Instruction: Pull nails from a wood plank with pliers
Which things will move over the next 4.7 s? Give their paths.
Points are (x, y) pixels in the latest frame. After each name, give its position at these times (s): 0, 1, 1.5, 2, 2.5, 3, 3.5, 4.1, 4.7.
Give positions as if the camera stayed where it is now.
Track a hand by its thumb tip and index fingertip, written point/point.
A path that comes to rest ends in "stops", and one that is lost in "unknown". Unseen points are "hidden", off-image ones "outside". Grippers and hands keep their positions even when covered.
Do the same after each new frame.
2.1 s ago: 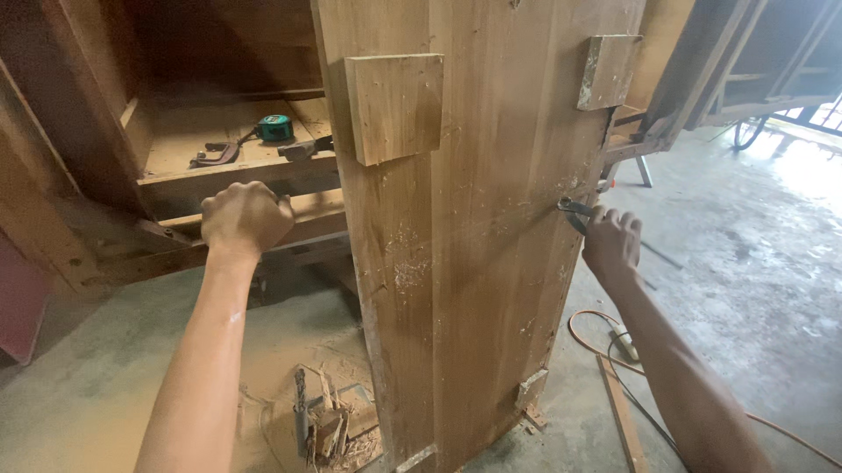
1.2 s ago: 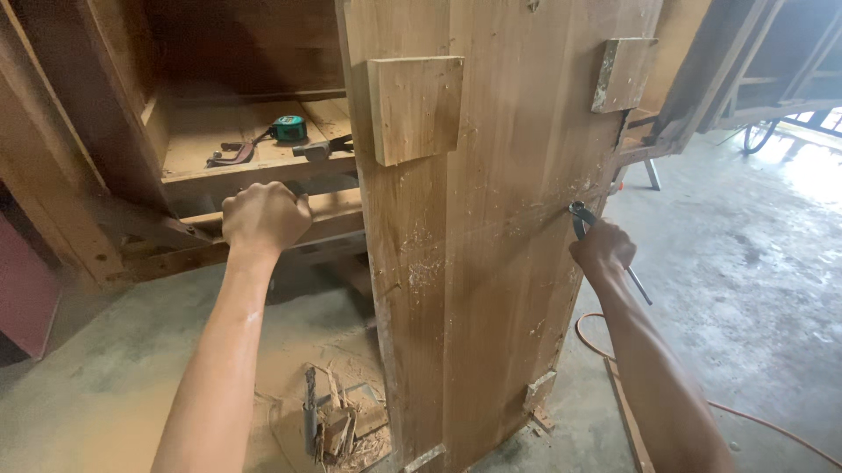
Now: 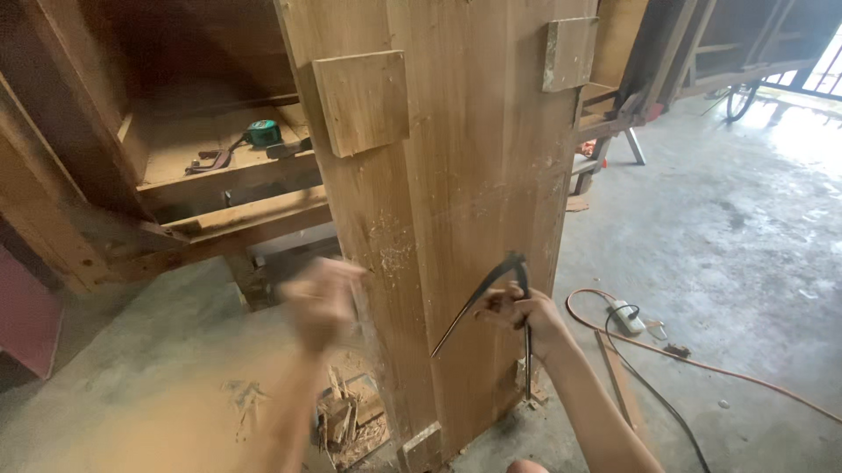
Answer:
long black pincer pliers: (507, 296) (452, 362) (593, 257) (595, 210) (586, 211) (576, 216) (583, 205) (589, 200) (571, 226)
left hand: (340, 280)/(360, 286) (449, 356)/(447, 384) (345, 294)/(352, 307) (377, 304)/(366, 323) (374, 308)/(366, 328) (378, 306)/(359, 335) (378, 310)/(364, 332) (384, 306)/(380, 315) (383, 310)/(355, 342)
right hand: (498, 326)/(509, 291) (453, 404)/(452, 437) (586, 281)/(574, 266) (605, 244)/(583, 223) (605, 234)/(580, 218) (597, 241)/(564, 216) (602, 233)/(575, 206) (599, 221)/(600, 222) (568, 234)/(563, 238)

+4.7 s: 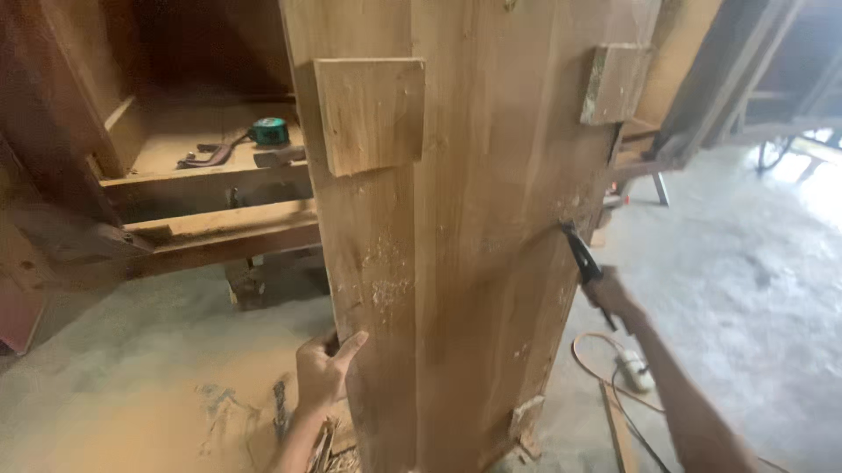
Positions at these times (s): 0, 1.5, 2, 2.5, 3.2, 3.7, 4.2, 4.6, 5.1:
long black pincer pliers: (588, 269) (597, 223) (599, 244) (565, 297) (523, 398) (627, 290) (651, 247) (651, 239) (651, 221)
right hand: (584, 278)/(578, 281) (622, 244)/(619, 245) (597, 256)/(600, 270) (560, 322)/(546, 316) (548, 449)/(519, 444) (630, 333)/(606, 309) (647, 260)/(621, 264) (646, 264)/(624, 256) (679, 235)/(638, 247)

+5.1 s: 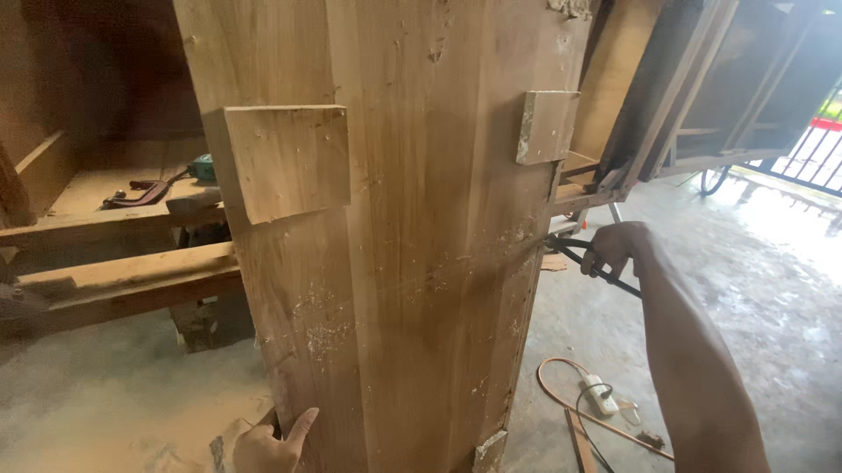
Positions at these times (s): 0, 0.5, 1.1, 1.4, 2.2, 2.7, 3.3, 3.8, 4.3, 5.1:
long black pincer pliers: (592, 260) (600, 246) (613, 248) (608, 252) (593, 249) (588, 278) (571, 292) (578, 280) (573, 284) (584, 258)
right hand: (617, 274)/(582, 285) (601, 258)/(606, 266) (601, 250)/(599, 249) (599, 252)/(597, 252) (583, 265)/(563, 246) (572, 284)/(568, 280) (556, 281)/(561, 290) (573, 283)/(560, 264) (558, 297)/(554, 258) (581, 264)/(557, 249)

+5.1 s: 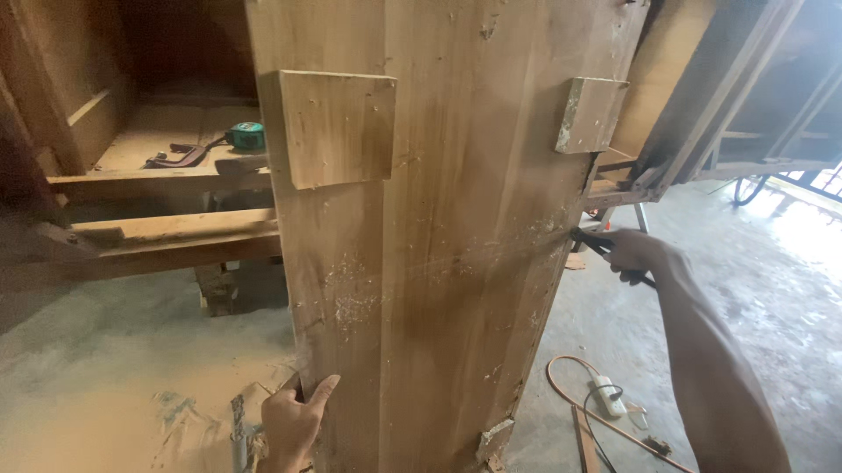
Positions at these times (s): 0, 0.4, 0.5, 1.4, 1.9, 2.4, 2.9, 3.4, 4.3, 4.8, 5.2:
long black pincer pliers: (616, 255) (591, 289) (581, 295) outside outside outside (365, 465) (359, 450) (348, 454) (328, 469) outside
left hand: (334, 387)/(297, 422) (339, 380)/(300, 419) (339, 377)/(306, 414) outside (254, 401)/(254, 423) (321, 326)/(307, 337) (333, 339)/(312, 342) (331, 343)/(309, 341) stops
right hand: (612, 261)/(587, 244) (580, 287)/(574, 269) (572, 292)/(573, 266) outside unknown

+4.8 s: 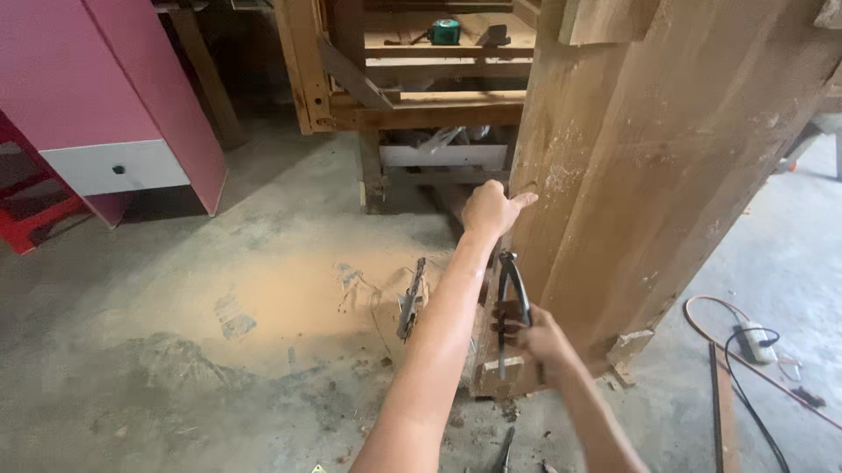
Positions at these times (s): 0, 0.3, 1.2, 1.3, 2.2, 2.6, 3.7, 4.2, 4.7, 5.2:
long black pincer pliers: (514, 307) (534, 320) (533, 300) (527, 307) (511, 407) (495, 428) (529, 355) (532, 349) (533, 354) (524, 354)
left hand: (537, 205)/(508, 208) (535, 203)/(508, 206) (537, 203)/(509, 205) (536, 204)/(509, 205) (497, 336)/(500, 345) (465, 355)/(469, 371) (470, 330)/(476, 323) (490, 325)/(494, 318) (491, 328)/(492, 325) (490, 327)/(493, 328)
right hand: (506, 354)/(501, 307) (542, 356)/(526, 309) (536, 332)/(524, 323) (529, 337)/(516, 326) (516, 445)/(500, 430) (495, 467)/(479, 432) (543, 387)/(523, 355) (541, 377)/(526, 356) (537, 380)/(527, 363) (528, 384)/(513, 373)

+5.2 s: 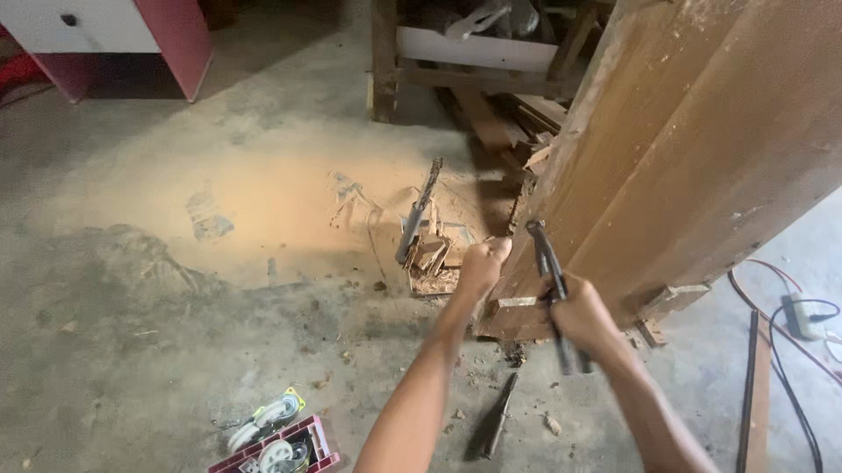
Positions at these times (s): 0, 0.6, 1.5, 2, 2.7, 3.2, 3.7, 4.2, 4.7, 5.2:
long black pincer pliers: (554, 282) (523, 265) (574, 270) (530, 278) (524, 326) (518, 325) (515, 327) (516, 326) (512, 330) (494, 322)
left hand: (512, 245)/(514, 248) (513, 215)/(512, 243) (486, 235)/(506, 236) (484, 236)/(507, 241) (508, 242)/(507, 251) (479, 266)/(489, 271) (497, 267)/(493, 278) (495, 265)/(494, 279) (509, 254)/(504, 265) (523, 253)/(507, 260)
right hand: (555, 320)/(535, 305) (517, 292)/(508, 279) (574, 291)/(561, 288) (528, 305)/(516, 294) (520, 351)/(503, 316) (521, 352)/(496, 309) (509, 351)/(483, 310) (515, 350)/(489, 304) (510, 346)/(502, 331) (493, 341)/(485, 329)

